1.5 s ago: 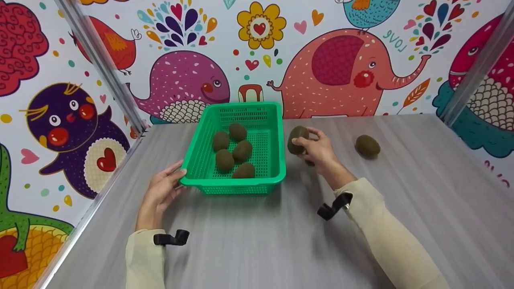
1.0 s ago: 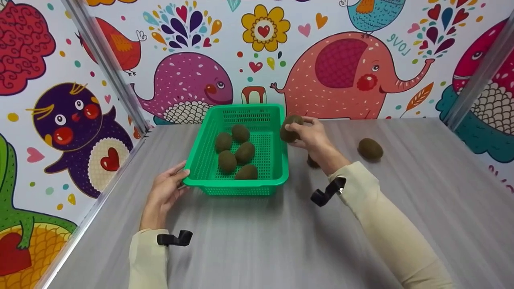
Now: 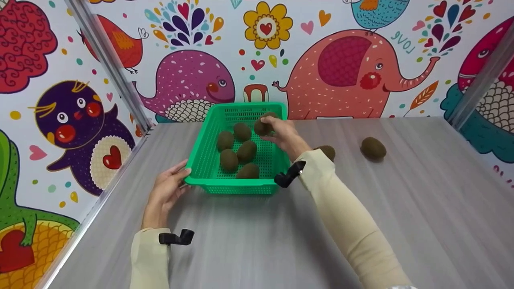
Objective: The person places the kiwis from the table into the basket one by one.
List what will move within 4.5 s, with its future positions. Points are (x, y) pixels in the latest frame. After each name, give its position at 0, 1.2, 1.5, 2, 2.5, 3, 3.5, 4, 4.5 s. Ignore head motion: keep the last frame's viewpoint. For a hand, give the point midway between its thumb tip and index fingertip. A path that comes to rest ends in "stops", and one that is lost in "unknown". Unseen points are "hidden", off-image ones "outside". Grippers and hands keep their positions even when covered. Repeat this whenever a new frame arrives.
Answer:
brown kiwi: (266, 124) (259, 135) (267, 133) stops
right hand: (266, 121) (264, 136) (264, 136) (267, 130) (275, 128) (287, 134) (301, 139) (317, 137) (328, 139)

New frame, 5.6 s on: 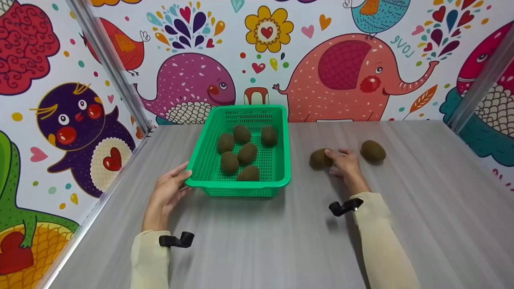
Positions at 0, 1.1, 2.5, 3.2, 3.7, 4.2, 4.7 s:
brown kiwi: (321, 159) (322, 159) (321, 140) (309, 132) (292, 118) (277, 117) (262, 130)
right hand: (334, 153) (323, 155) (325, 137) (315, 128) (297, 114) (280, 113) (262, 127)

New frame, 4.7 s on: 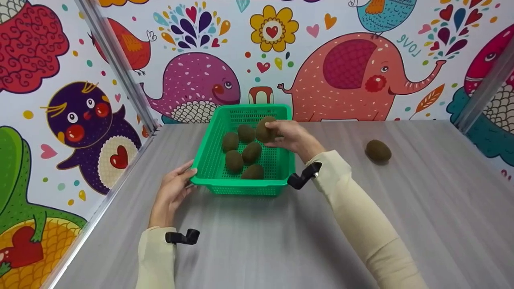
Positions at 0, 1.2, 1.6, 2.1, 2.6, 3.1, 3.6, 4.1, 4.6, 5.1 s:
brown kiwi: (267, 129) (267, 146) (273, 155) stops
right hand: (267, 126) (263, 142) (266, 139) (272, 134) (285, 134) (306, 133) (331, 139) (353, 148) (371, 150) (380, 144)

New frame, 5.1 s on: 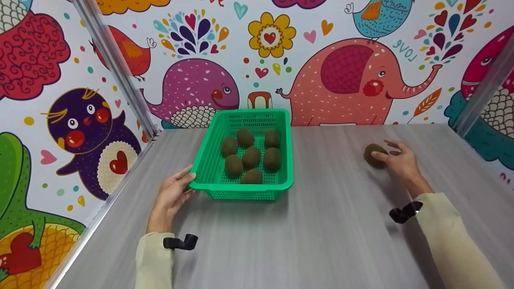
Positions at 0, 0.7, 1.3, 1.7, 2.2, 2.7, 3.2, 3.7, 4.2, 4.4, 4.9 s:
brown kiwi: (376, 155) (376, 155) (376, 155) (376, 153) (369, 149) (361, 141) (351, 140) (334, 142) (311, 139) (301, 141) (275, 149)
right hand: (378, 148) (380, 150) (378, 155) (377, 153) (369, 149) (362, 141) (352, 138) (335, 138) (314, 136) (303, 137) (276, 146)

